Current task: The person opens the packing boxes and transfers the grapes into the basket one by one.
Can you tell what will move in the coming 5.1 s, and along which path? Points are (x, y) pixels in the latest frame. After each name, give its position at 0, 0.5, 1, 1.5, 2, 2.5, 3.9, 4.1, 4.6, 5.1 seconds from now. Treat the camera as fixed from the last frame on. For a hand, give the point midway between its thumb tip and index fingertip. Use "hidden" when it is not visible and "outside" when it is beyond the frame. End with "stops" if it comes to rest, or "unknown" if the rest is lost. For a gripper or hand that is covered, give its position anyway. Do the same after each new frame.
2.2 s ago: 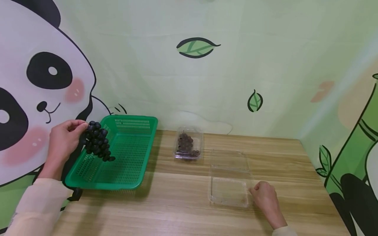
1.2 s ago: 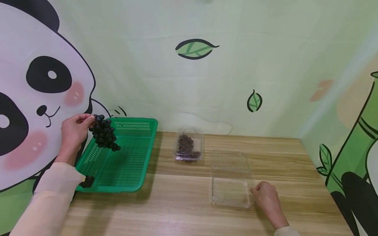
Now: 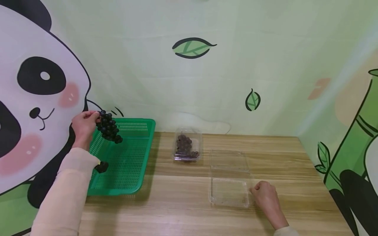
bunch of black grapes: (109, 127) (110, 125) (111, 127) (112, 130) (113, 134) (113, 139) (111, 145) (111, 145) (110, 148) (110, 151)
left hand: (105, 113) (107, 113) (109, 115) (108, 119) (109, 124) (109, 128) (104, 142) (104, 144) (102, 150) (104, 156)

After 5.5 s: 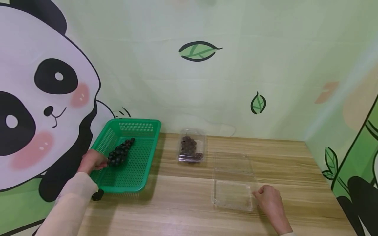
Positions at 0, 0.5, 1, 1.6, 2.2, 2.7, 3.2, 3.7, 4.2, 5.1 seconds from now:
left hand: (111, 159) (108, 165) (110, 169) (113, 167) (112, 168) (119, 166) (126, 165) (132, 165) (137, 168) (146, 174)

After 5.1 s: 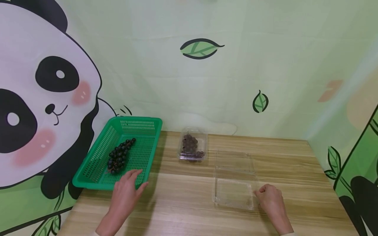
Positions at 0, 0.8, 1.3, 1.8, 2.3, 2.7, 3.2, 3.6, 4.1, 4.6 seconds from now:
empty open clear plastic box: (234, 180) (234, 180) (234, 180) (234, 180) (236, 180) (242, 180) (251, 178) (260, 176) (268, 174) (279, 172)
right hand: (249, 187) (249, 188) (249, 187) (250, 186) (253, 184) (258, 183) (268, 181) (276, 181) (283, 180) (294, 178)

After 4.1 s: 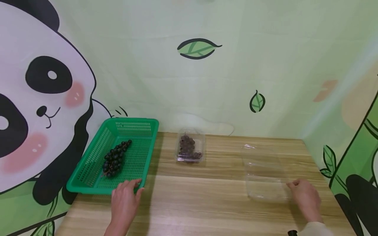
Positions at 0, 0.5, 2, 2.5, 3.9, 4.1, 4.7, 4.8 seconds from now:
empty open clear plastic box: (265, 174) (276, 172) (289, 164) stops
right hand: (280, 180) (291, 177) (309, 176) (310, 175) (293, 162) (290, 162) (273, 159) (270, 159)

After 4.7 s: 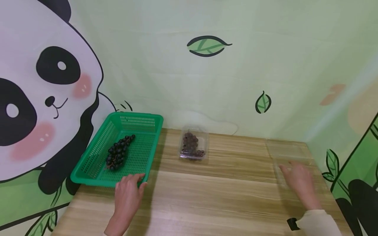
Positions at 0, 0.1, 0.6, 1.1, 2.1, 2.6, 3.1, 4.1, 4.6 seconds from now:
right hand: (276, 160) (273, 160) (261, 158) (248, 158) (224, 155) (214, 154) (208, 152) (205, 150) (205, 150)

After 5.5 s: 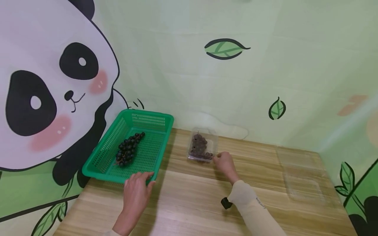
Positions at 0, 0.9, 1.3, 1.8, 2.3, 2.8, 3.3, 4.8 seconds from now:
clear plastic box of red grapes: (203, 146) (206, 149) (207, 152) (209, 156) (212, 159) (213, 162) (214, 167) (219, 181)
right hand: (211, 157) (214, 163) (216, 166) (217, 169) (221, 174) (222, 177) (224, 182) (229, 198)

